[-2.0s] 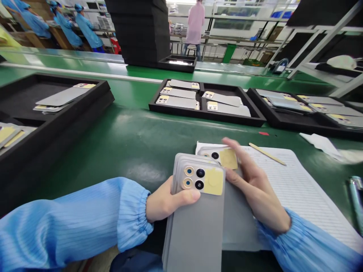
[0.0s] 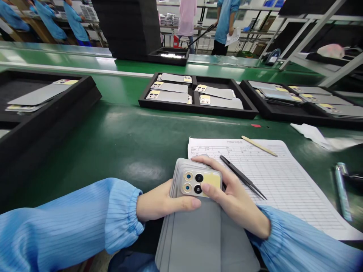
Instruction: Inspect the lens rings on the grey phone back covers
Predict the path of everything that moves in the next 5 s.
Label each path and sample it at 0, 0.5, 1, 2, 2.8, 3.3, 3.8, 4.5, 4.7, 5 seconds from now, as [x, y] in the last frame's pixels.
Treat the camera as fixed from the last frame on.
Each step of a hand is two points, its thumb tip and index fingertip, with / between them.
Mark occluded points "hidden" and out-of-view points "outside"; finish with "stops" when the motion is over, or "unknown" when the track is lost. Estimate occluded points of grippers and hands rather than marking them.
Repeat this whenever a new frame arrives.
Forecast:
stack of grey phone back covers: [194, 218] [195, 219] [195, 220] [197, 216] [190, 204] [191, 203] [189, 207] [188, 210] stops
left hand: [202, 204]/[211, 175] [202, 207]/[215, 177] [202, 208]/[216, 179] [202, 202]/[210, 173] [187, 179]/[196, 165] [191, 198]/[200, 164] [196, 195]/[205, 169] [194, 194]/[202, 168] [193, 195]/[204, 167] [192, 197]/[204, 166]
right hand: [201, 183]/[194, 162] [201, 186]/[195, 162] [202, 188]/[196, 163] [198, 185]/[197, 161] [211, 167]/[210, 157] [217, 161]/[210, 146] [195, 186]/[191, 164] [192, 193]/[190, 171] [192, 193]/[191, 172] [194, 193]/[192, 174]

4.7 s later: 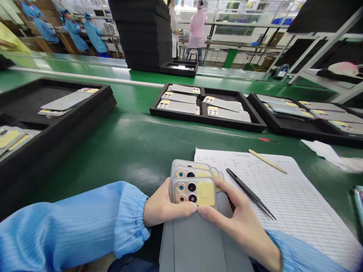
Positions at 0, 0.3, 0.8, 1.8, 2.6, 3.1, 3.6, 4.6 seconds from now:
left hand: [200, 206]/[212, 179] [200, 208]/[212, 177] [198, 197]/[210, 178] [197, 189]/[208, 176] [193, 191]/[208, 183] [193, 189]/[207, 184] [191, 192]/[206, 184] [191, 194]/[203, 187]

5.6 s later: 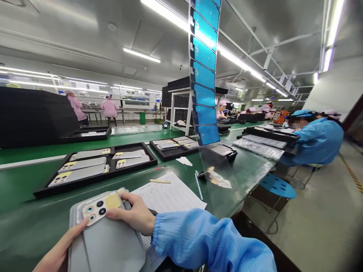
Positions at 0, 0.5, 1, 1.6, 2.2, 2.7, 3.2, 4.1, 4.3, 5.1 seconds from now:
stack of grey phone back covers: [96, 256] [99, 242] [101, 251] [101, 256] [96, 269] [95, 267] [97, 268] stops

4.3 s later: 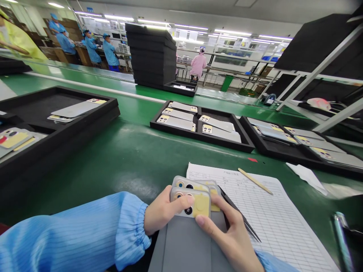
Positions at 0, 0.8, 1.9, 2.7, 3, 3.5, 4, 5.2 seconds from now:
left hand: [192, 196]/[187, 194] [189, 206]/[186, 194] [195, 219]/[211, 202] [198, 221]/[220, 203] [200, 221]/[218, 199] [197, 215]/[218, 197] [200, 200]/[213, 189] [203, 218]/[216, 196]
right hand: [197, 213]/[197, 198] [197, 213]/[198, 201] [226, 184]/[230, 162] [214, 206]/[198, 194] [198, 220]/[194, 198] [198, 220]/[195, 200] [197, 217]/[193, 200] [196, 216]/[192, 197]

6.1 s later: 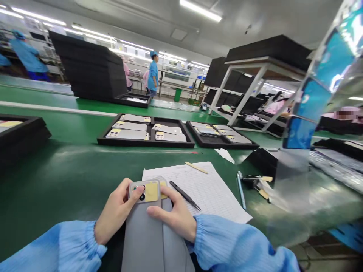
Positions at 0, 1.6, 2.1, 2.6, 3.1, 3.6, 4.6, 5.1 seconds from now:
stack of grey phone back covers: [146, 228] [160, 183] [162, 178] [139, 211] [144, 222] stops
left hand: [144, 189]/[135, 197] [166, 203]/[160, 157] [169, 212]/[169, 179] [131, 212]/[158, 208] [131, 231]/[150, 219] [130, 241]/[153, 227] [147, 231]/[165, 214] [137, 205]/[156, 203]
right hand: [147, 211]/[145, 192] [133, 226]/[140, 179] [142, 216]/[145, 188] [156, 198]/[150, 179] [153, 199]/[161, 170] [150, 220]/[155, 180] [151, 207]/[151, 183] [153, 196]/[156, 172]

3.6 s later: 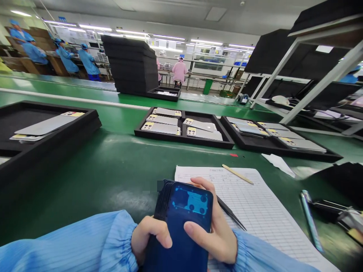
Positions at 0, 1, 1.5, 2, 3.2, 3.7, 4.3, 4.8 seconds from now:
stack of grey phone back covers: [181, 230] [181, 231] [180, 228] [169, 202] [177, 223] stops
left hand: [166, 241]/[189, 233] [186, 240]/[204, 225] [173, 204]/[192, 207] [166, 184]/[177, 189] [176, 204]/[186, 199] [178, 207]/[187, 199] [177, 205]/[186, 199] [174, 202]/[181, 207]
right hand: [188, 227]/[194, 182] [188, 212]/[189, 185] [191, 200]/[194, 173] [215, 174]/[208, 161] [189, 199]/[182, 191] [188, 200]/[183, 197] stops

